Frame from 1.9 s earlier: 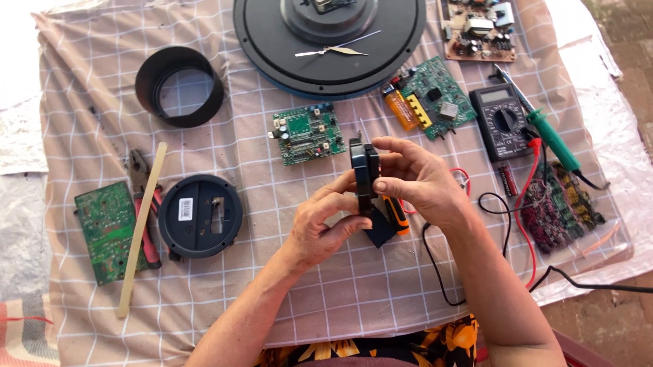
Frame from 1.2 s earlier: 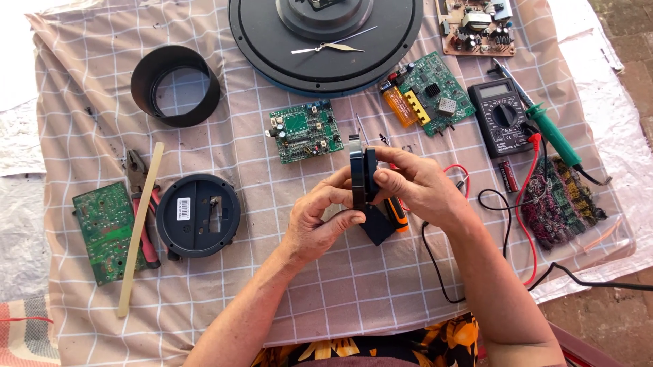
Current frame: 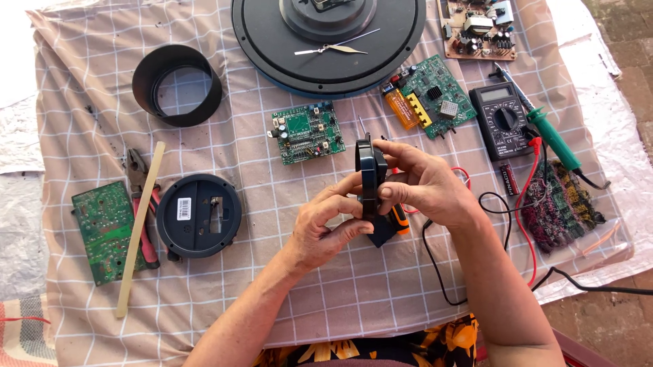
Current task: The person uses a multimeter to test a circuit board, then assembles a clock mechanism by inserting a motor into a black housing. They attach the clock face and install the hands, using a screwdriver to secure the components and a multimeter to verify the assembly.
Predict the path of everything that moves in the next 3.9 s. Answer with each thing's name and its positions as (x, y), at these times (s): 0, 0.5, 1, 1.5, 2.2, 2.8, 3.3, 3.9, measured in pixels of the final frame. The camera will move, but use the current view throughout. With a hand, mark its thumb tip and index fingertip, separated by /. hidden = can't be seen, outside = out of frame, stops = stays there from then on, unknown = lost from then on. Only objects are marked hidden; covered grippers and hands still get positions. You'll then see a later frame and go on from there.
small round clock face with black rim: (365, 179) (362, 178) (363, 176) (367, 177) (360, 173) (364, 176) (363, 176) (355, 189)
black square clock motor: (380, 170) (376, 180) (375, 178) (380, 172) (374, 170) (378, 169) (375, 172) (367, 176)
left hand: (375, 226)/(366, 217) (373, 217)/(366, 210) (376, 220)/(370, 211) (371, 221)/(363, 212) (374, 214)/(366, 207) (373, 221)/(363, 213) (373, 218)/(363, 212) (373, 235)/(344, 157)
right hand: (382, 194)/(375, 145) (379, 190)/(370, 153) (380, 173)/(370, 155) (386, 164)/(373, 163) (384, 165)/(374, 153) (373, 183)/(367, 160) (376, 176)/(370, 167) (367, 187)/(362, 168)

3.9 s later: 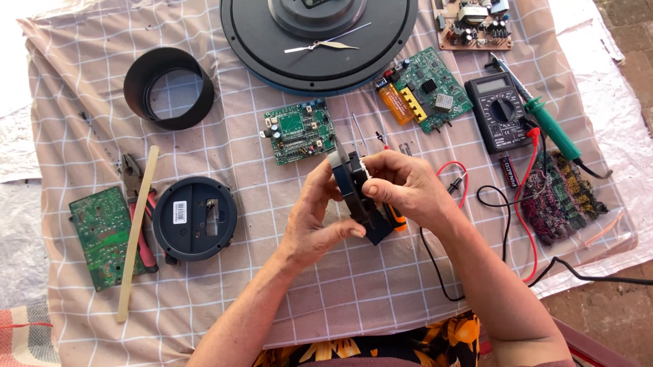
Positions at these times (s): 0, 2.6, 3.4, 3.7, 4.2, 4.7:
small round clock face with black rim: (348, 188) (358, 153) (284, 164) (266, 159) (260, 159) (256, 158)
black square clock motor: (359, 174) hidden hidden hidden (280, 159) (276, 161)
right hand: (359, 185)/(355, 166) (384, 176)/(375, 163) (305, 140)/(300, 163) (287, 126)/(281, 171) (297, 171)/(293, 145) (289, 180)/(285, 139)

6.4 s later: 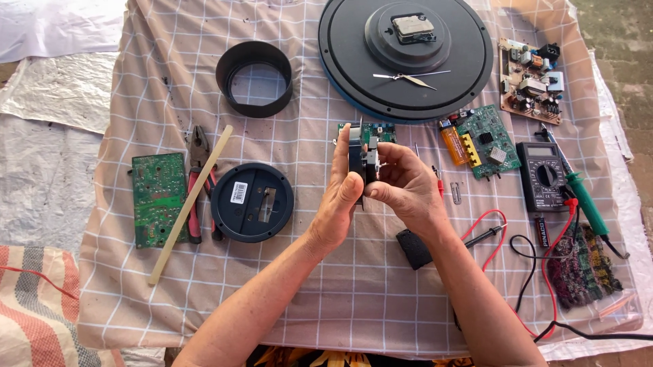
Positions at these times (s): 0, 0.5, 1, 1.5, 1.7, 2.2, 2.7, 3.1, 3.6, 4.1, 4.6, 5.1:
small round clock face with black rim: (356, 160) (357, 160) (359, 163) (361, 163) (363, 163) (356, 160) (361, 163) (363, 163) (355, 164) (357, 163) (371, 169) (361, 164)
black square clock motor: (371, 163) (376, 160) (373, 166) (374, 165) (376, 163) (373, 158) (375, 170) (380, 161) (384, 156) (373, 165) (377, 162) (380, 159)
left hand: (355, 177)/(348, 127) (356, 177)/(349, 128) (349, 170)/(359, 127) (354, 166)/(357, 130) (360, 171)/(357, 131) (350, 166)/(357, 127) (353, 173)/(358, 131) (357, 182)/(354, 130) (339, 178)/(349, 128) (358, 185)/(352, 128) (387, 224)/(355, 133) (356, 195)/(352, 130)
right hand: (361, 192)/(374, 146) (368, 183)/(377, 138) (364, 193)/(383, 137) (365, 198)/(384, 138) (370, 186)/(390, 133) (359, 195)/(384, 134) (364, 195)/(384, 139) (367, 200)/(384, 145) (373, 193)/(385, 144) (365, 201)/(379, 146) (374, 188)/(376, 157) (366, 199)/(386, 141)

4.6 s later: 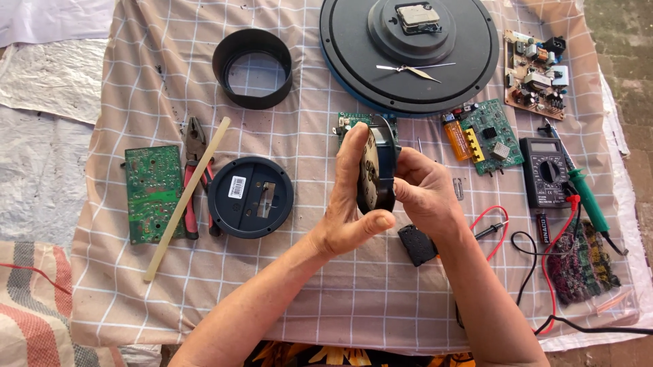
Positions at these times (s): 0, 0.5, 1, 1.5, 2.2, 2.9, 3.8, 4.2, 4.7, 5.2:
small round clock face with black rim: (375, 165) (364, 160) (366, 155) (361, 156) (357, 155) (356, 160) (375, 151) (378, 155) (377, 161) (363, 157)
left hand: (391, 223)/(358, 127) (360, 192)/(355, 124) (361, 172)/(361, 119) (355, 167)/(357, 124) (342, 160)/(365, 139) (336, 157)/(375, 149) (369, 152)/(370, 147) (372, 155)/(372, 151) (378, 160)/(374, 152) (360, 157)/(359, 156)
right hand: (377, 185)/(379, 153) (369, 196)/(390, 136) (368, 187)/(389, 133) (368, 190)/(386, 138) (365, 189)/(389, 144) (366, 193)/(379, 151) (400, 160)/(397, 148) (386, 158)/(394, 144) (383, 165)/(396, 147) (455, 175)/(464, 158)

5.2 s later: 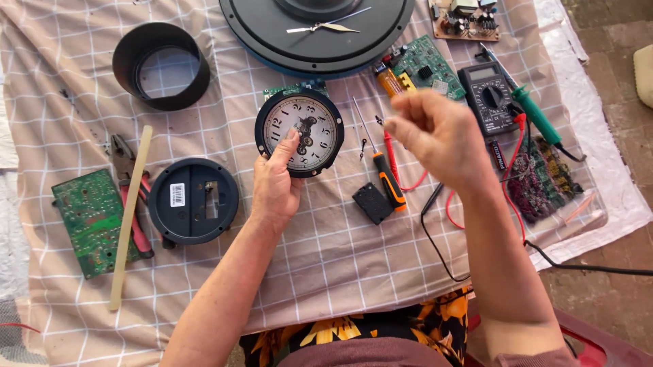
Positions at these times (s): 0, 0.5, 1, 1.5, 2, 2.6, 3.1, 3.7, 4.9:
small round clock face with black rim: (299, 133) (282, 128) (300, 151) stops
orange and black screwdriver: (387, 177) (389, 169) (393, 127) (413, 150) stops
left hand: (295, 133)/(295, 133) (278, 126)/(281, 126) (299, 148)/(298, 145) (298, 150)/(299, 145) (300, 152)/(302, 147) (302, 153)/(302, 145) stops
right hand: (388, 127)/(393, 107) (386, 183)/(392, 156) (389, 148)/(387, 141) (359, 151)/(364, 139) (376, 147)/(373, 142) (365, 150)/(364, 146) (357, 155)/(356, 148) (358, 151)/(359, 144) (367, 152)/(365, 151)

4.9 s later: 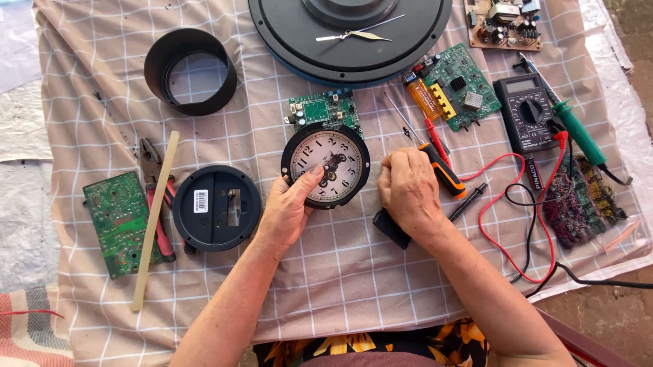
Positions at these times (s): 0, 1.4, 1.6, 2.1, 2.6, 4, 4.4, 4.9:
small round clock face with black rim: (325, 165) (330, 172) (330, 173) (332, 175) (334, 175) (335, 178) stops
small black clock hand: hidden (365, 169) (342, 167) stops
left hand: (324, 166)/(324, 155) (334, 175)/(331, 166) (335, 176)/(330, 168) (336, 182)/(328, 165) stops
right hand: (389, 167)/(388, 166) (365, 174)/(367, 154) (349, 172)/(347, 151) (348, 175)/(345, 160) (351, 175)/(346, 162) (344, 176)/(357, 133) stops

